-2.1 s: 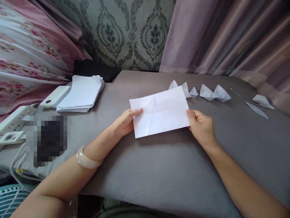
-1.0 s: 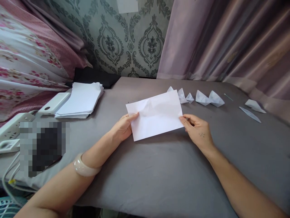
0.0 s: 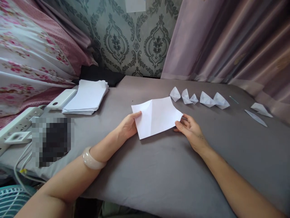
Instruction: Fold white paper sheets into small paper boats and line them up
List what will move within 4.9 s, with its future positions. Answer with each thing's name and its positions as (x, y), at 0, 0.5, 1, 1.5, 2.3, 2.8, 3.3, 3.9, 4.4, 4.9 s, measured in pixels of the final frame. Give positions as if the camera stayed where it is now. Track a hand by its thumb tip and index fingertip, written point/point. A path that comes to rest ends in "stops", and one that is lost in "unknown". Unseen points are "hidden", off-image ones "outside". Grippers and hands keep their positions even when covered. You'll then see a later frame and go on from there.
white paper sheet: (156, 117) (159, 115) (160, 114) (153, 113) (156, 121) (155, 121) (155, 121) (156, 120) (131, 117) (88, 93)
left hand: (143, 113)/(146, 112) (147, 116)/(150, 113) (143, 112)/(141, 110) (136, 116)/(140, 114) (116, 101)/(115, 96) (99, 106)/(95, 102) (106, 106)/(103, 101) (106, 104)/(94, 100) (86, 96)/(84, 95) (38, 102)/(46, 101)
right hand: (176, 121)/(178, 114) (172, 123)/(173, 114) (170, 110)/(172, 107) (159, 109)/(162, 107) (161, 125)/(156, 119) (161, 125)/(156, 120) (161, 125)/(156, 120) (161, 118)/(167, 106) (134, 94)/(137, 98) (97, 77)/(99, 78)

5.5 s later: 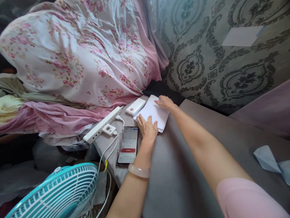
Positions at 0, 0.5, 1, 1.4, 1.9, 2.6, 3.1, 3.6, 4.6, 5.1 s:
stack of white paper: (153, 114) (154, 114) (155, 115) (167, 115) (201, 137) (206, 159) (202, 165) (200, 162) (202, 164) (202, 164)
left hand: (155, 122)/(150, 117) (155, 124)/(148, 117) (155, 125)/(148, 118) (161, 122)/(141, 111) (179, 136)/(177, 123) (181, 144)/(186, 140) (181, 150)/(184, 146) (179, 138)/(177, 131) (185, 150)/(181, 133) (185, 151)/(175, 140)

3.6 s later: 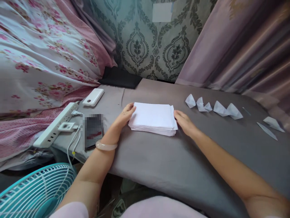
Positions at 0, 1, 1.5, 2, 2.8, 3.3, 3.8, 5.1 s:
stack of white paper: (153, 118) (155, 118) (155, 119) (157, 119) (113, 89) (115, 94) stops
left hand: (136, 108)/(135, 104) (142, 114)/(139, 104) (143, 116)/(136, 112) (143, 117)/(139, 113) (112, 104)/(101, 98) (115, 100)/(111, 94) (112, 95)/(109, 92) (115, 96)/(115, 95)

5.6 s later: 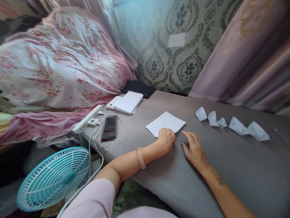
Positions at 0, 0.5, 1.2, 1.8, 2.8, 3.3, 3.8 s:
white paper sheet: (165, 124) (171, 131) (173, 130) (174, 126) (179, 131) stops
left hand: (169, 135)/(168, 135) (163, 125)/(162, 127) (166, 132)/(170, 127) (157, 115)/(154, 109) (166, 133)/(169, 135) (166, 131)/(165, 120) (174, 137)/(174, 136)
right hand: (183, 142)/(181, 132) (183, 141)/(174, 137) (186, 142)/(179, 137) (192, 134)/(194, 128) (191, 135)/(188, 142) (181, 140)/(178, 136) (182, 142)/(183, 135)

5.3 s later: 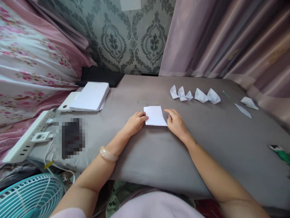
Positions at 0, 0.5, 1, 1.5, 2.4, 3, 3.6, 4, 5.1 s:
white paper sheet: (155, 116) (153, 113) (152, 113) (152, 113) (151, 111) (153, 117) (153, 115) stops
left hand: (144, 120)/(150, 119) (146, 117)/(145, 119) (146, 116)/(143, 118) (147, 119)/(145, 117) (145, 110)/(141, 109) (140, 119)/(139, 108) (149, 122)/(150, 123) (149, 123)/(150, 124) (150, 121)/(157, 122)
right hand: (169, 118)/(163, 110) (162, 117)/(162, 119) (160, 119)/(154, 117) (157, 123)/(152, 121) (159, 116)/(161, 111) (161, 118)/(162, 111) (163, 117)/(165, 116) (160, 123)/(159, 124) (162, 119)/(166, 121)

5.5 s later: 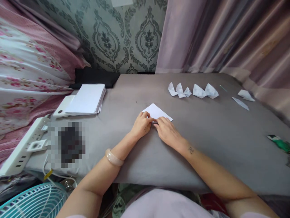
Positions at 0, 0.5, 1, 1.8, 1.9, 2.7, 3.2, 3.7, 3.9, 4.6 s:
white paper sheet: (156, 113) (153, 113) (150, 114) (154, 113) (154, 112) (154, 111) (152, 113) (150, 113) stops
left hand: (150, 121)/(155, 120) (140, 114)/(139, 109) (140, 126)/(146, 117) (150, 117)/(149, 116) (150, 116)/(149, 115) (151, 117)/(153, 116) (153, 121)/(154, 123) (153, 120)/(154, 120) (153, 120)/(152, 120) (153, 120)/(151, 118)
right hand: (156, 124)/(154, 123) (154, 124)/(153, 121) (155, 119)/(154, 118) (162, 122)/(154, 120) (163, 123)/(154, 120) (162, 124)/(153, 122) (161, 121)/(154, 118) (157, 114)/(155, 111) (157, 114)/(154, 107) (157, 113)/(154, 109)

